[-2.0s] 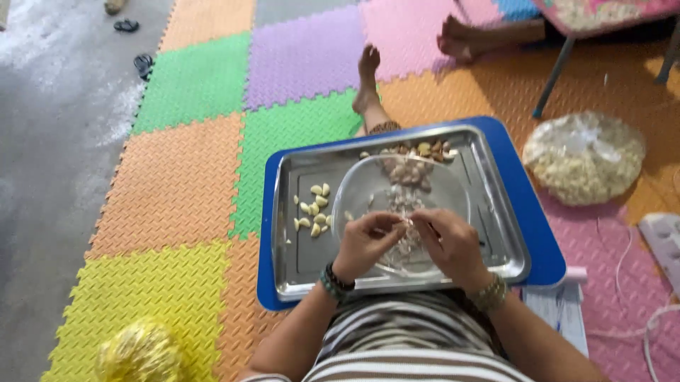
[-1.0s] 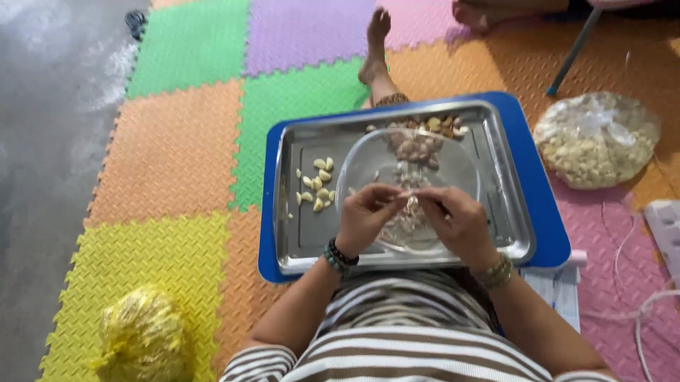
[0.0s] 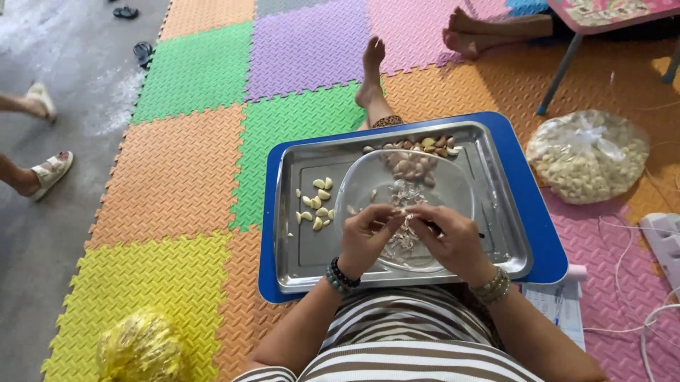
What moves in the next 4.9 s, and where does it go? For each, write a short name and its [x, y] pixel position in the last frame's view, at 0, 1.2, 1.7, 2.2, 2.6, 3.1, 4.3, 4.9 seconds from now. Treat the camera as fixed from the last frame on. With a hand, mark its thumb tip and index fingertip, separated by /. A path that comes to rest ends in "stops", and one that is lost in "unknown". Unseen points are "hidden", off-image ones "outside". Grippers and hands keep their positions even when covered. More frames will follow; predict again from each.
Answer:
right hand: [409, 220]/[407, 210] [410, 218]/[411, 210] [411, 223]/[408, 211] [406, 218]/[403, 212] [418, 208]/[415, 203] [416, 213]/[409, 209] [419, 212]/[413, 209] [411, 217]/[407, 210]

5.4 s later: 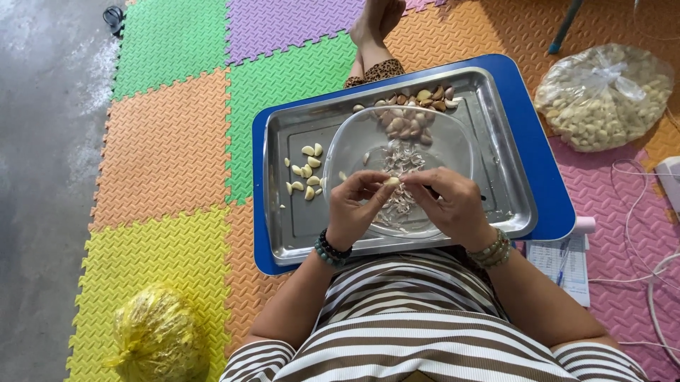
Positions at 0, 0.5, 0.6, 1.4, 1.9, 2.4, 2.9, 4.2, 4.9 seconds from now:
pale, partly peeled nut kernel: [392, 181] [300, 145] hidden hidden hidden [301, 159] stops
brown-skinned nut kernel: [358, 108] [358, 108] [358, 108] hidden hidden [394, 172] [396, 169] [400, 174] [402, 175]
left hand: [398, 186]/[390, 177] [304, 146]/[298, 142] [316, 150]/[308, 139] [356, 125]/[360, 114] [324, 106]/[321, 102] [392, 168]/[389, 165] [394, 174]/[400, 159] [401, 187]/[398, 172] [413, 186]/[399, 174]

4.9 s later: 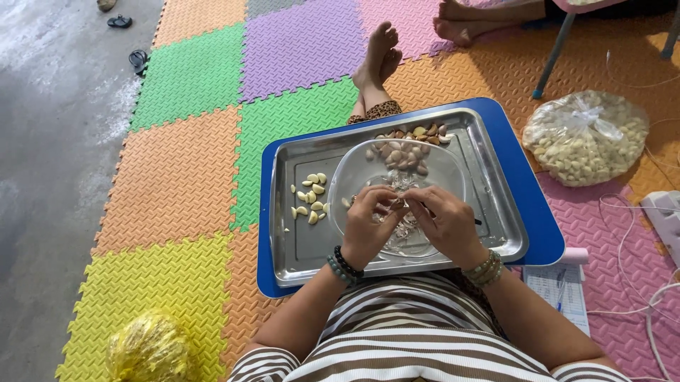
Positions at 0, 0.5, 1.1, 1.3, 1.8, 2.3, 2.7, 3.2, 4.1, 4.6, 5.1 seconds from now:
left hand: [410, 208]/[397, 197] [402, 206]/[398, 198] [398, 203]/[392, 188] [401, 206]/[394, 191] [397, 206]/[389, 193] [401, 210]/[398, 195] [402, 210]/[397, 196] [400, 212]/[395, 201] [396, 205]/[391, 194] [402, 210]/[395, 196] [400, 209]/[393, 196]

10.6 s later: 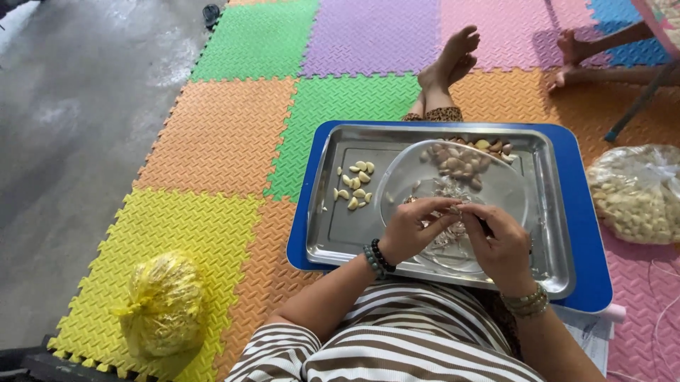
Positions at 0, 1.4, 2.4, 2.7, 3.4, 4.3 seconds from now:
left hand: [456, 216]/[459, 199] [457, 218]/[458, 204] [458, 219]/[458, 207] [457, 220]/[453, 211] [456, 218]/[451, 205] [454, 218]/[450, 211]

